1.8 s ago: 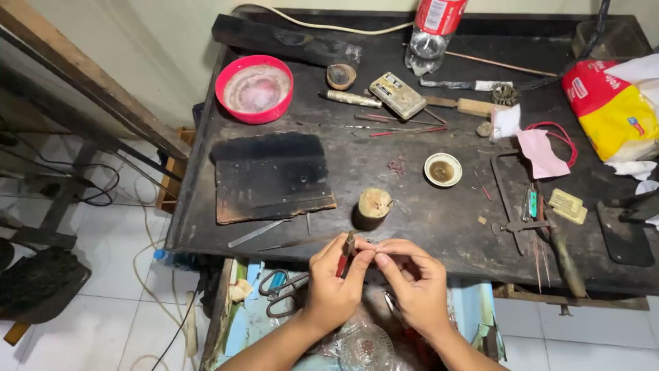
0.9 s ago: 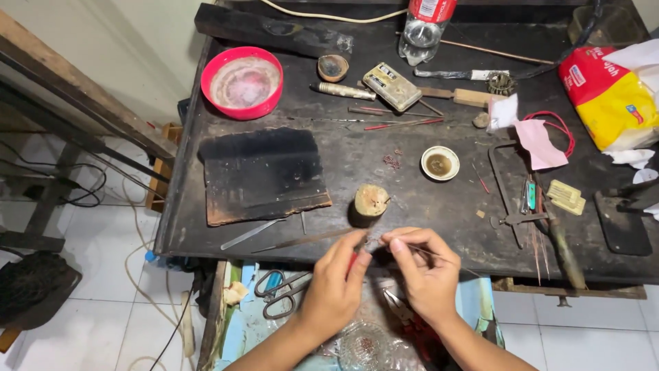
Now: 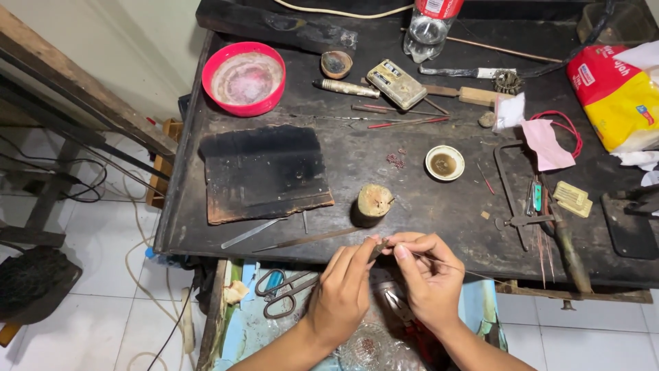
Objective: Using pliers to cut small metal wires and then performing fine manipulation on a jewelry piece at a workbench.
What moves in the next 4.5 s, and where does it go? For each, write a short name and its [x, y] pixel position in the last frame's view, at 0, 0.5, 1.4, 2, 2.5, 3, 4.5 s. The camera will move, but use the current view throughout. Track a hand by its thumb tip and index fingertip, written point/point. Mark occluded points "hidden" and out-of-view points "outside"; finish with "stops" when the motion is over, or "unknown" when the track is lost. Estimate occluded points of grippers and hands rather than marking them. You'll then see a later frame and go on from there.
small red-handled pliers: [371, 256] [372, 261] [371, 266] [368, 283] [366, 287] [367, 294] [371, 305]
long thin metal wire: [448, 265] [447, 271] [444, 274] [433, 293] [439, 295] [448, 286] [447, 302]
left hand: [362, 263]/[375, 238] [372, 267]/[375, 248] [374, 269]/[378, 254] [387, 282]/[372, 284] [392, 288]/[377, 282] [392, 307]/[371, 295] [402, 312]/[379, 305]
right hand: [400, 250]/[403, 256] [394, 257]/[396, 253] [392, 260]/[395, 260] [393, 274]/[392, 272] [392, 281]/[393, 279] [390, 292]/[391, 291] [400, 307]/[404, 300]

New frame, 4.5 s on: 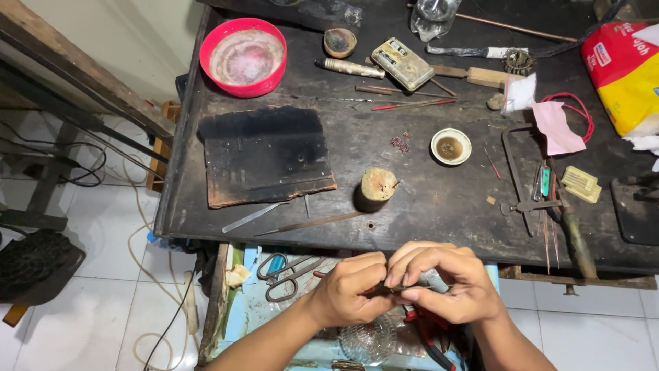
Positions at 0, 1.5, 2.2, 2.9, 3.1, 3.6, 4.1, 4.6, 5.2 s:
small red-handled pliers: [374, 290] [374, 292] [370, 293] [356, 276] [370, 282] [369, 289] [371, 287] stops
long thin metal wire: [453, 288] [463, 280] [479, 275] [467, 253] [488, 257] [475, 269] [475, 264] [466, 257] [481, 255]
left hand: [405, 297]/[382, 290] [403, 301]/[379, 294] [390, 302]/[376, 289] [383, 277]/[371, 278] [393, 291]/[375, 285] [398, 292]/[375, 290] [397, 292]/[376, 289] [399, 289]/[384, 275] [391, 282]/[365, 285]
right hand: [404, 292]/[408, 285] [402, 295]/[401, 291] [397, 303]/[399, 285] [399, 274]/[397, 258] [396, 284]/[407, 261] [398, 289]/[423, 258] [398, 290]/[427, 247] [400, 275]/[425, 248] [394, 285]/[417, 258]

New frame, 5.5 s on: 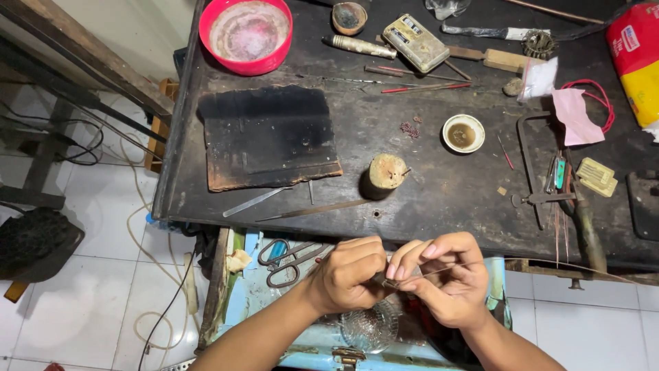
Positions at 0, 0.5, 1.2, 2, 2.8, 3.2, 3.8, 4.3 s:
small red-handled pliers: [376, 279] [376, 281] [381, 256] [335, 207] [336, 216] [341, 222] [335, 215] [335, 215]
long thin metal wire: [505, 259] [507, 246] [448, 237] [434, 179] [434, 179] [425, 195] [411, 220] [370, 211]
left hand: [401, 277]/[379, 279] [405, 286]/[383, 282] [397, 264]/[391, 254] [346, 221]/[350, 200] [356, 214]/[358, 194] [361, 229]/[363, 207] [260, 276]/[285, 261] [250, 282]/[279, 272]
right hand: [406, 283]/[431, 258] [405, 282]/[433, 259] [420, 249]/[444, 222] [437, 210]/[451, 185] [427, 223]/[430, 209] [404, 247]/[405, 246] [464, 226]/[473, 221] [421, 194]/[420, 193]

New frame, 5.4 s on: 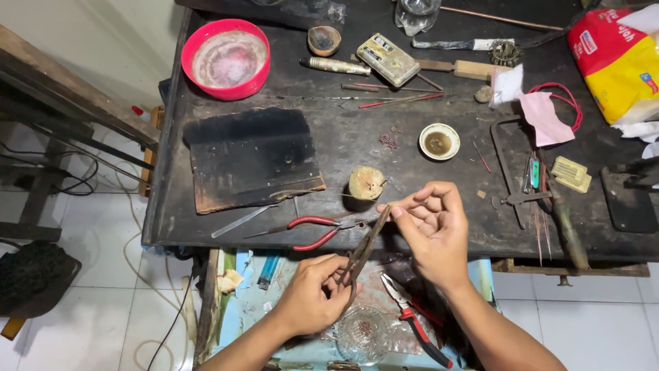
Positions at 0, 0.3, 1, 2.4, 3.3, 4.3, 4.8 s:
small red-handled pliers: [320, 229] [320, 229] [320, 229] [320, 229] [368, 244] stops
long thin metal wire: [369, 202] [367, 203] [364, 209] hidden [447, 226] [454, 235] [465, 239]
metal shears with loop handles: [359, 255] [359, 255] [361, 264] [255, 205] stops
left hand: [359, 284]/[358, 282] [362, 283]/[363, 282] [358, 282]/[357, 290] [320, 252]/[320, 218] [373, 250]/[379, 224] [372, 244]/[377, 234] [373, 246]/[376, 226]
right hand: [397, 211]/[420, 202] [396, 211]/[418, 203] [390, 213]/[385, 211] [455, 179]/[441, 167] [398, 218]/[411, 226] [391, 227]/[396, 226] [391, 228]/[397, 229]

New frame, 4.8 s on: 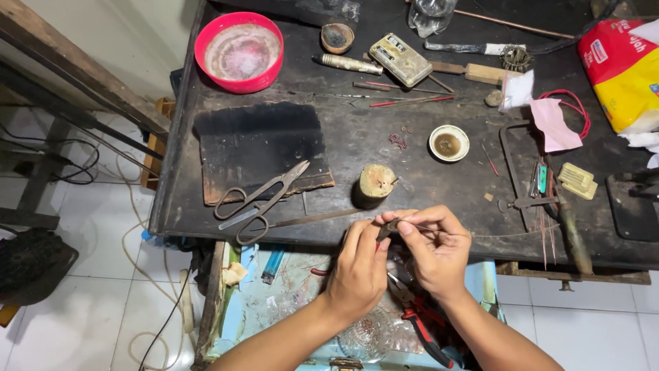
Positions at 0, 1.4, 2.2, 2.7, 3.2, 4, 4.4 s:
small red-handled pliers: [381, 237] [381, 240] [380, 240] [378, 244] [365, 267] [369, 267] [366, 278]
long thin metal wire: [479, 236] [479, 241] [479, 246] [479, 246] [480, 242] [472, 267] [472, 270]
left hand: [383, 241]/[386, 222] [383, 243]/[387, 235] [383, 242]/[385, 233] [385, 243]/[384, 239] [403, 282]/[378, 272] [398, 269]/[384, 260] [386, 271]/[365, 277]
right hand: [402, 225]/[408, 226] [401, 229]/[402, 227] [400, 229]/[402, 227] [398, 231]/[400, 231] [396, 259]/[402, 257] [392, 266]/[398, 258] [387, 280]/[384, 253]

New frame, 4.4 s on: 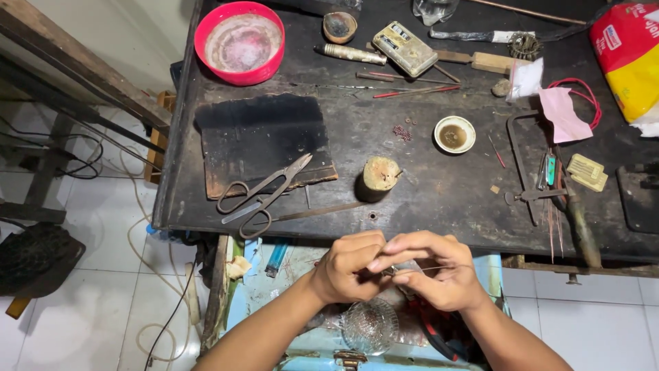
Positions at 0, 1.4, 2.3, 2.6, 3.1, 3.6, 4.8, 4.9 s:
long thin metal wire: [479, 266] [479, 273] [491, 253] [488, 259] [485, 264] [484, 257] [486, 244] [485, 242]
left hand: [391, 266]/[369, 273] [390, 261]/[382, 271] [404, 279]/[386, 266] [408, 289]/[394, 259] [399, 264]/[377, 273] [404, 268]/[393, 261] [394, 267]/[387, 269] [393, 264]/[387, 265]
right hand: [391, 276]/[388, 248] [393, 276]/[395, 269] [395, 277]/[395, 258] [400, 271]/[404, 267] [394, 273]/[401, 272] [397, 270]/[400, 268] [395, 279]/[422, 217] [395, 277]/[422, 217]

